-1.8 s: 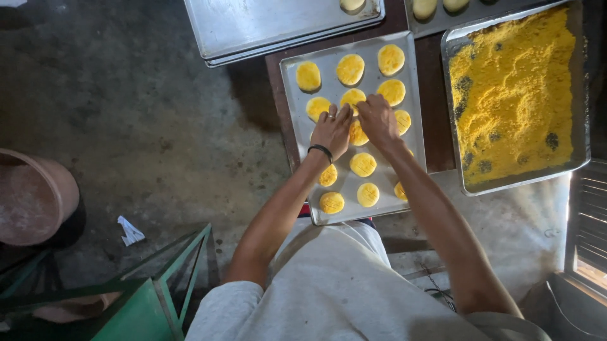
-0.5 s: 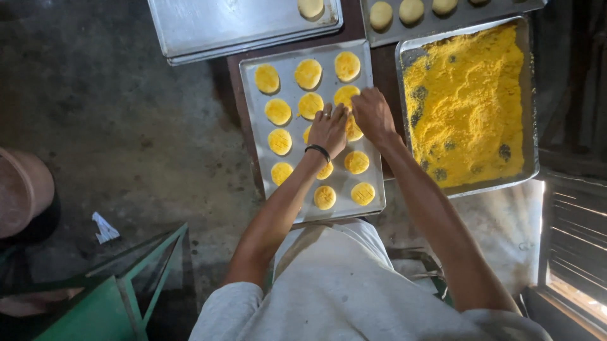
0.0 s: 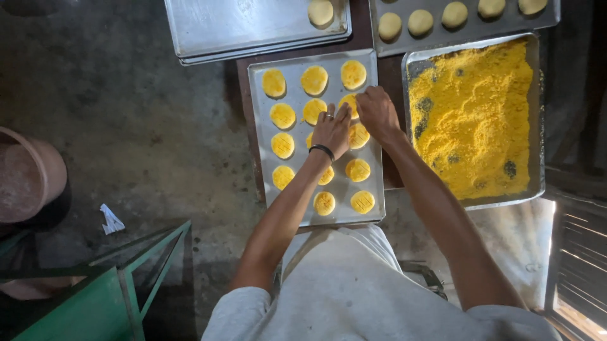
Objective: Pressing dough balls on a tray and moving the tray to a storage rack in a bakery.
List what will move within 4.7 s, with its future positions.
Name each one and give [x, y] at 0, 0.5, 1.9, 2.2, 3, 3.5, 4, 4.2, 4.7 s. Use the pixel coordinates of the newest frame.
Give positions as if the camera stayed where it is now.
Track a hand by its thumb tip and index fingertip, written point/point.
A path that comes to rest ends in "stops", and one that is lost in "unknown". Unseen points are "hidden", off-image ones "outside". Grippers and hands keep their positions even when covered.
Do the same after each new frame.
small metal scoring blade: [349, 106] [345, 101] hidden [302, 82] [303, 76] [316, 77] [335, 77] [347, 82] [352, 78]
left hand: [345, 130]/[351, 108] [318, 127]/[317, 107] [252, 96]/[255, 76] [258, 97]/[258, 76] [300, 103]/[299, 82] [301, 98]/[305, 75] [330, 107]/[336, 80] [329, 104]/[335, 80] [329, 95]/[334, 77]
right hand: [357, 103]/[360, 103] [342, 103]/[343, 98] [262, 68]/[267, 70] [299, 80]/[300, 77] [306, 78]/[310, 79] [315, 77]/[318, 77] [336, 74]/[337, 75] [348, 84]/[348, 84] [352, 82]/[355, 84]

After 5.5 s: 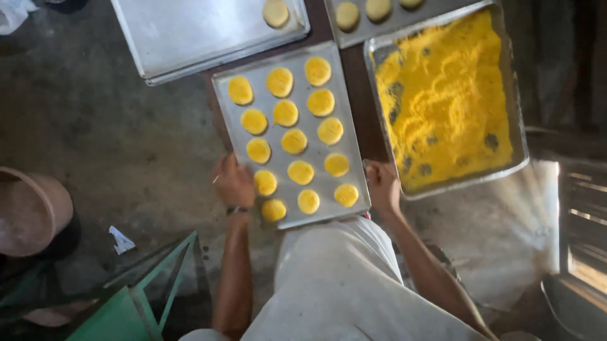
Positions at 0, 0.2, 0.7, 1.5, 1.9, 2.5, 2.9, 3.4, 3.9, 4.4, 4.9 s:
metal baking tray of scored yellow dough rounds: [293, 137] [293, 137] [293, 137] [288, 158] [289, 162] [219, 176] [199, 203] [158, 248] [45, 268] outside outside
small metal scoring blade: [366, 166] [372, 180] [367, 178] [376, 183] [376, 183] [376, 183] [376, 183] [376, 183] hidden hidden hidden
left hand: [243, 162]/[237, 151] [227, 219]/[220, 210] [220, 238]/[215, 228] [231, 210]/[252, 210] [222, 230]/[245, 217] [146, 259]/[175, 254] [142, 290]/[178, 283] [168, 308]/[148, 314] [80, 330]/[112, 311] outside/[12, 266] outside
right hand: [369, 168]/[369, 164] [376, 181]/[375, 175] [378, 180]/[378, 182] [360, 195]/[360, 196] [362, 195]/[354, 201] [323, 270]/[324, 279] [313, 275]/[311, 282] [242, 267]/[249, 282] [100, 264]/[121, 276] outside/[7, 195] outside

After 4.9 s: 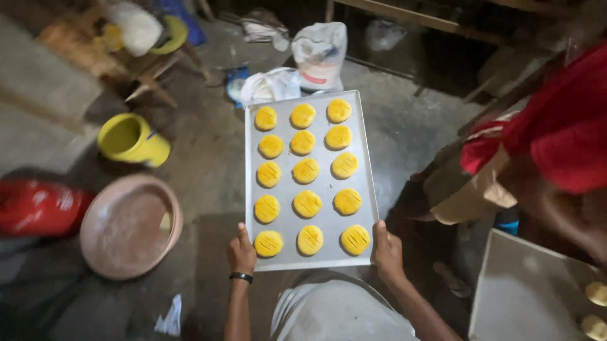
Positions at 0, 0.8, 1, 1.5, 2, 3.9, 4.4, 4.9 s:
metal baking tray of scored yellow dough rounds: [307, 176] [367, 18] [374, 8] outside outside outside outside hidden
left hand: [241, 226]/[254, 246] [313, 15]/[317, 39] [325, 2]/[328, 26] outside outside [212, 91]/[220, 97] [235, 102]/[231, 108] [269, 185]/[279, 183]
right hand: [379, 224]/[363, 234] [407, 10]/[392, 37] [414, 9]/[400, 29] outside outside outside [266, 8]/[266, 11] [268, 104]/[255, 110]

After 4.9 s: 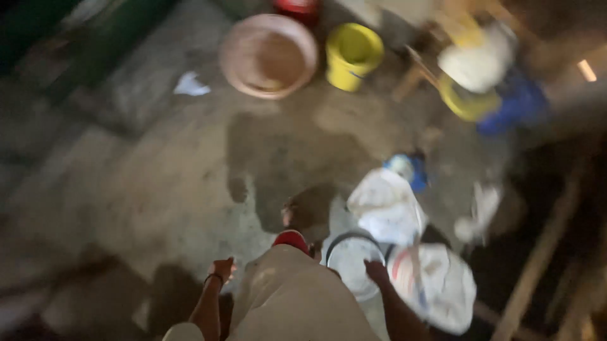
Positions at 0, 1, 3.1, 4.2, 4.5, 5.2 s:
left hand: [236, 257]/[239, 268] [123, 330]/[134, 327] outside outside outside outside
right hand: [355, 267]/[350, 249] [158, 199]/[170, 201] outside outside outside outside

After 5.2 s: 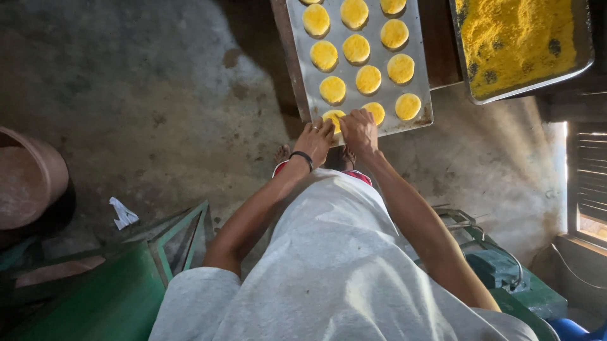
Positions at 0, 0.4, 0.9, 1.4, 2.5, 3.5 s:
small metal scoring blade: hidden [375, 125] [380, 125] [381, 116] [405, 110] [403, 102]
left hand: [332, 144]/[336, 130] [350, 146]/[358, 129] [353, 143]/[363, 126] [357, 138]/[366, 122] [384, 136]/[394, 115] [368, 133]/[372, 107]
right hand: [338, 119]/[343, 123] [374, 123]/[376, 125] [378, 122]/[382, 127] [377, 116]/[381, 121] [403, 109]/[407, 115] [404, 104]/[409, 112]

